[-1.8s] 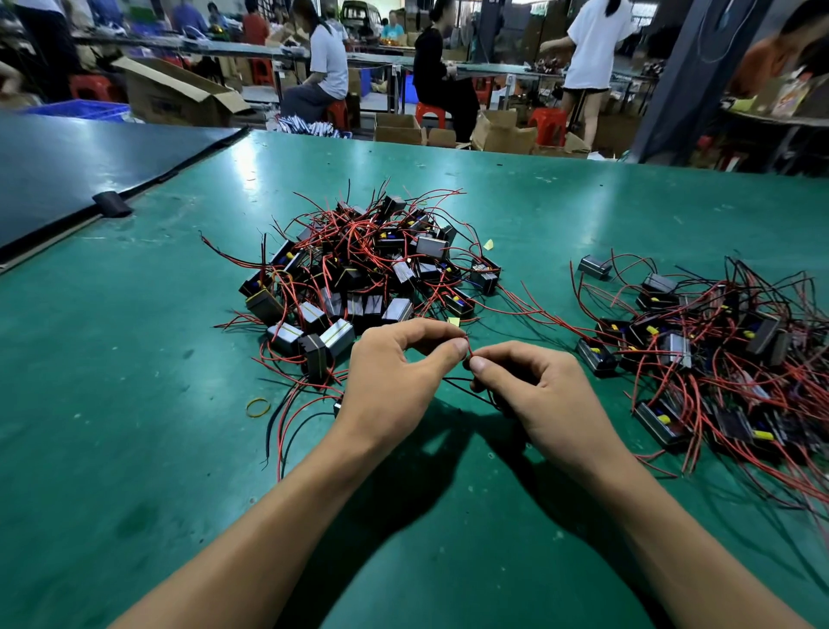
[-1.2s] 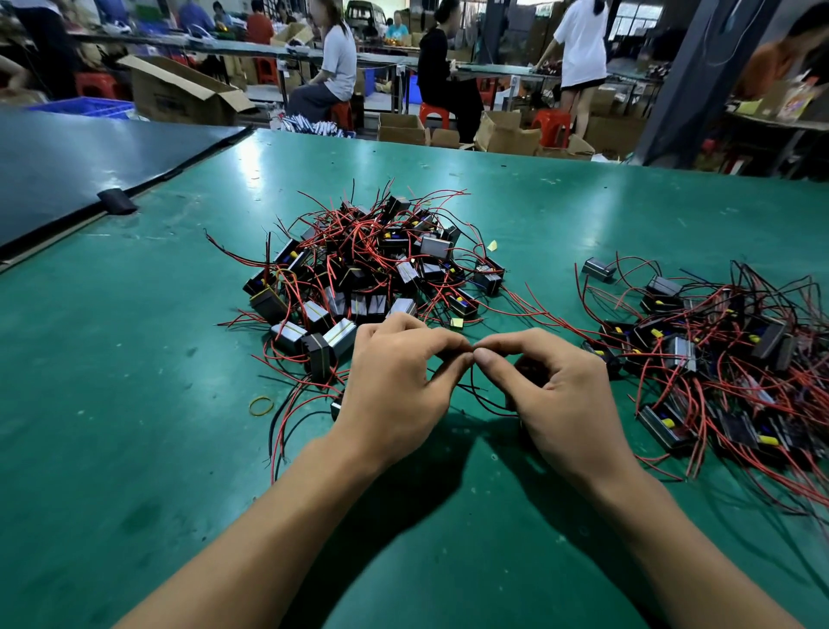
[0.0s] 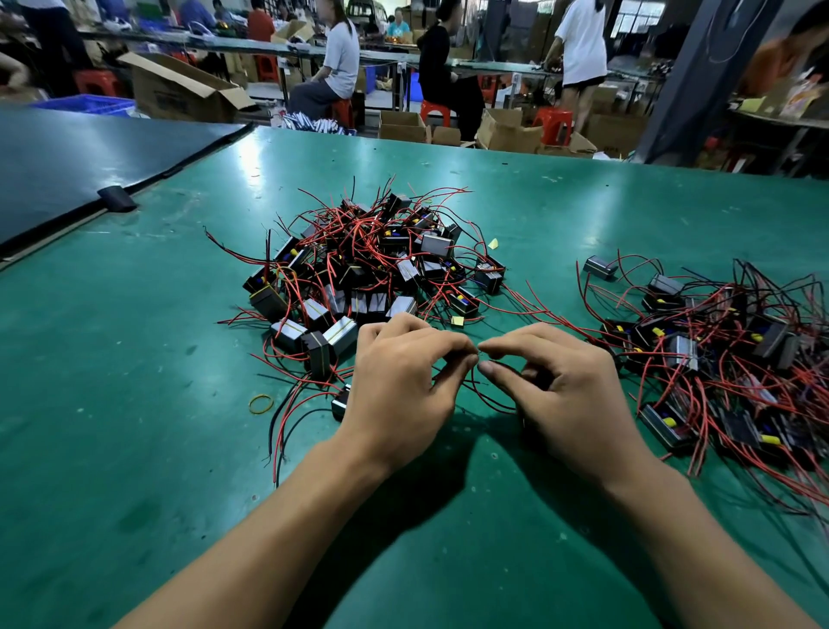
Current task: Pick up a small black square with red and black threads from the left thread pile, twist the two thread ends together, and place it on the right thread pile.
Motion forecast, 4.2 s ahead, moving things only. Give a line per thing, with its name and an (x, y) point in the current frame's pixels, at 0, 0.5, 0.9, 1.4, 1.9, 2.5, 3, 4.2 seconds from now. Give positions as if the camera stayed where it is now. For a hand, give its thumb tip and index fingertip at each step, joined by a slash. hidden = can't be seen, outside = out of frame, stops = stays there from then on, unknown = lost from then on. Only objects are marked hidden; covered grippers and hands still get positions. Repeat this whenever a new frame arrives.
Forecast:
left hand: (475, 357)/(473, 353) (475, 354)/(474, 359) (475, 358)/(474, 355) (479, 351)/(477, 356) (475, 362)/(475, 356) (431, 350)/(443, 337) (442, 379)/(440, 360) (442, 356)/(448, 356)
right hand: (485, 365)/(482, 350) (485, 357)/(496, 384) (484, 368)/(483, 355) (488, 354)/(503, 370) (485, 361)/(488, 359) (500, 352)/(493, 364) (487, 383)/(469, 368) (482, 372)/(483, 393)

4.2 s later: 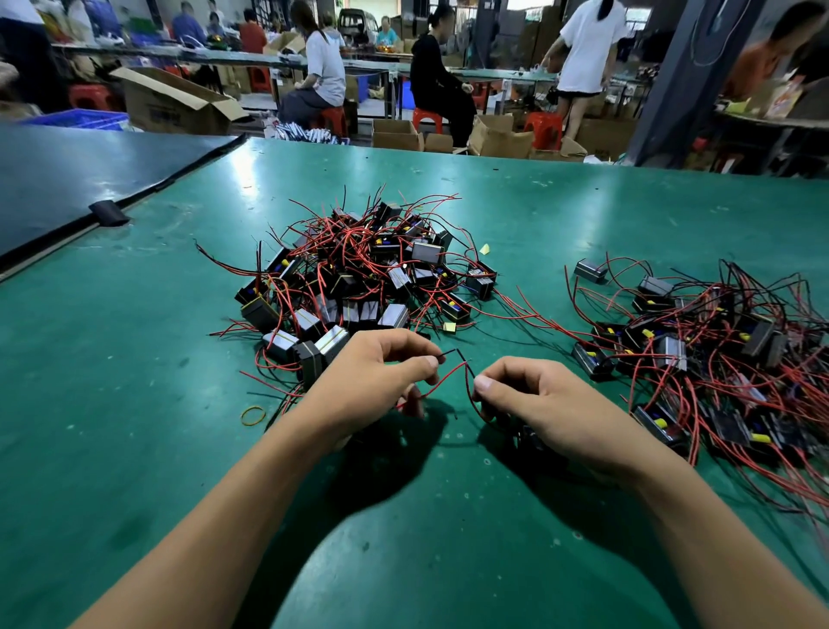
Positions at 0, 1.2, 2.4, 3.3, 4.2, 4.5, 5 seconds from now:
small black module with red and black wires: (518, 434) (518, 436) hidden (540, 451) (542, 458) (541, 456) (563, 455)
left hand: (433, 363)/(439, 363) (460, 356)/(460, 360) (464, 377)/(462, 390) (461, 374)/(464, 384) (459, 380)/(462, 390) (458, 379)/(463, 389) (463, 377)/(468, 384)
right hand: (472, 378)/(474, 399) (468, 387)/(468, 403) (471, 366)/(472, 380) (472, 383)/(466, 365) (473, 379)/(471, 370) (470, 379)/(467, 377) (472, 369)/(475, 389)

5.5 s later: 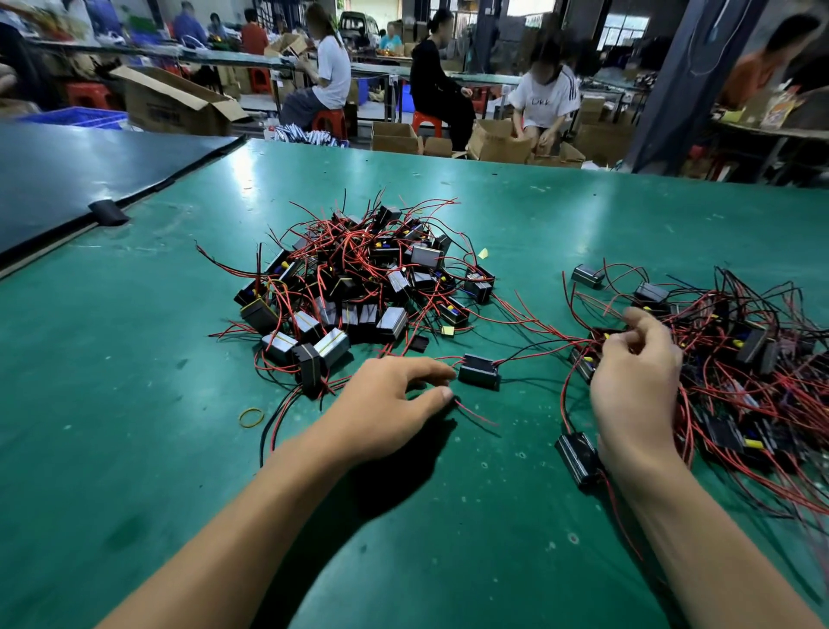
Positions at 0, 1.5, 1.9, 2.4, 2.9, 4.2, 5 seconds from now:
small black module with red and black wires: (479, 372) hidden (580, 353) stops
small black module with red and black wires: (579, 458) (650, 442) stops
small black module with yellow part and wires: (453, 311) (453, 311) (453, 311) (450, 298) (460, 162) (402, 345) (420, 374)
small black module with yellow part and wires: (478, 289) (478, 289) (478, 289) (478, 289) (478, 289) (479, 288) (509, 205)
left hand: (448, 388)/(456, 371) (431, 378)/(438, 377) (418, 362)/(424, 358) (416, 360)/(424, 358) (412, 340)/(422, 344) (425, 351)/(421, 336) (438, 376)/(434, 368)
right hand: (622, 337)/(622, 312) (533, 353)/(534, 343) (469, 347)/(467, 338) (463, 307)/(469, 303) (447, 183)/(465, 189) (493, 284)/(499, 291) (501, 205)/(505, 215)

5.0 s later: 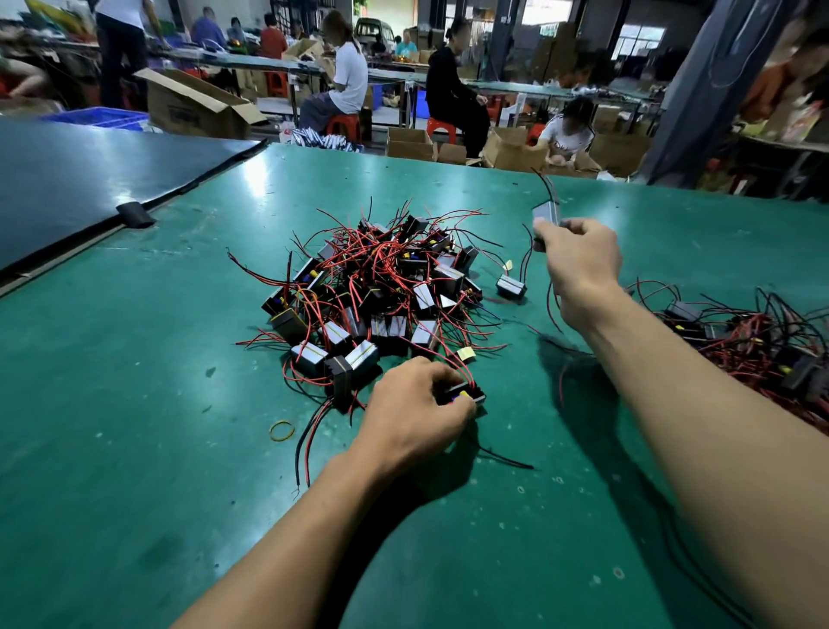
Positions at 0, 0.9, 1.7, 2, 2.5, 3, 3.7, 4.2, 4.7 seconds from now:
small black module with yellow part and wires: (460, 394) (470, 438) (487, 449) (471, 433) (467, 429) (442, 451) (462, 425) (462, 430) hidden
small black module with yellow part and wires: (545, 220) (527, 424) (568, 431) (597, 412) (591, 415) (541, 458) (572, 420) (604, 414) (591, 418)
left hand: (474, 396)/(468, 385) (468, 417)/(468, 416) (516, 453)/(501, 448) (507, 427)/(471, 421) (486, 424)/(469, 431) (416, 340)/(429, 339) (490, 438)/(488, 416) (499, 425)/(476, 400) (487, 391)/(508, 370)
right hand: (539, 220)/(541, 231) (521, 422)/(541, 418) (529, 419)/(524, 410) (557, 400)/(551, 396) (547, 405)/(545, 403) (483, 474)/(488, 448) (541, 397)/(539, 396) (562, 398)/(554, 392) (546, 403)/(540, 396)

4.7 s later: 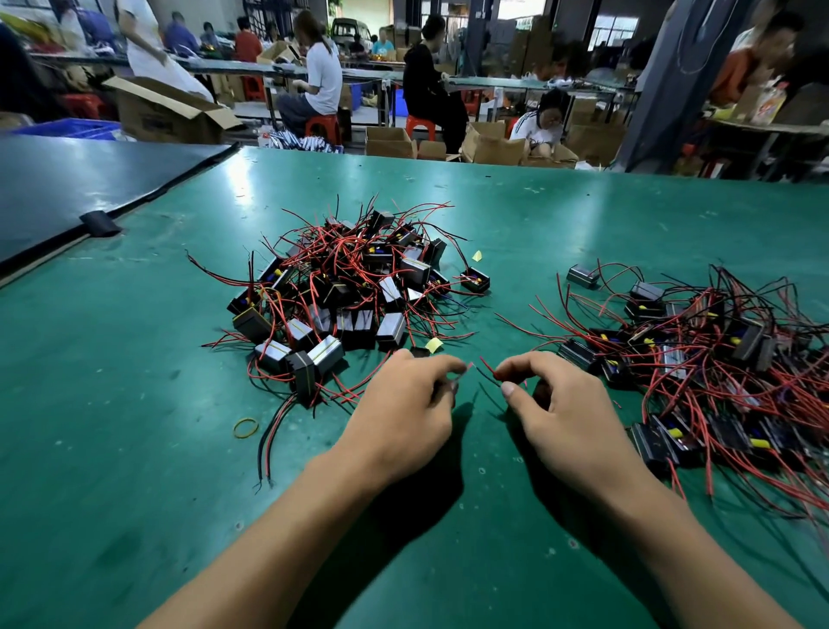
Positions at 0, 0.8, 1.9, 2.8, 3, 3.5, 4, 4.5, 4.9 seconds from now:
small black module with yellow part and wires: (543, 396) (523, 409) (503, 425) (509, 428) (511, 431) (507, 425) (504, 430) stops
left hand: (446, 377)/(468, 356) (454, 362)/(461, 353) (470, 372)/(473, 369) (466, 379)/(461, 387) (466, 380)/(466, 385) (471, 382)/(468, 381) (470, 382)/(472, 383) (479, 388)/(482, 382) (466, 384)/(472, 380)
right hand: (506, 385)/(499, 379) (494, 380)/(492, 379) (481, 373)/(477, 368) (474, 380)/(472, 390) (476, 381)/(479, 387) (479, 380)/(484, 390) (477, 376)/(477, 389) (480, 371)/(485, 395) (482, 390)/(479, 383)

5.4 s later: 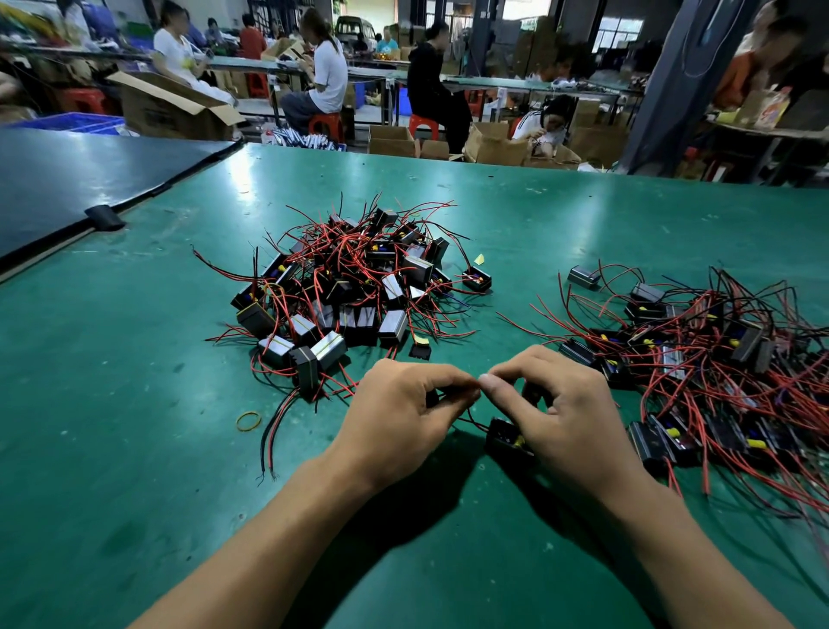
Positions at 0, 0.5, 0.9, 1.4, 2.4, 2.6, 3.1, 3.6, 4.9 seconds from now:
left hand: (477, 387)/(480, 385) (473, 385)/(477, 381) (471, 384)/(477, 378) (470, 377)/(474, 376) (455, 422)/(441, 414) (458, 427)/(453, 422) (427, 378)/(453, 355) (451, 359)/(457, 356) (457, 373)/(462, 380)
right hand: (482, 375)/(487, 387) (480, 387)/(475, 373) (482, 379)/(485, 387) (479, 389)/(478, 389) (467, 399)/(462, 411) (459, 418)/(454, 412) (475, 396)/(473, 362) (473, 385)/(475, 375) (461, 391)/(457, 359)

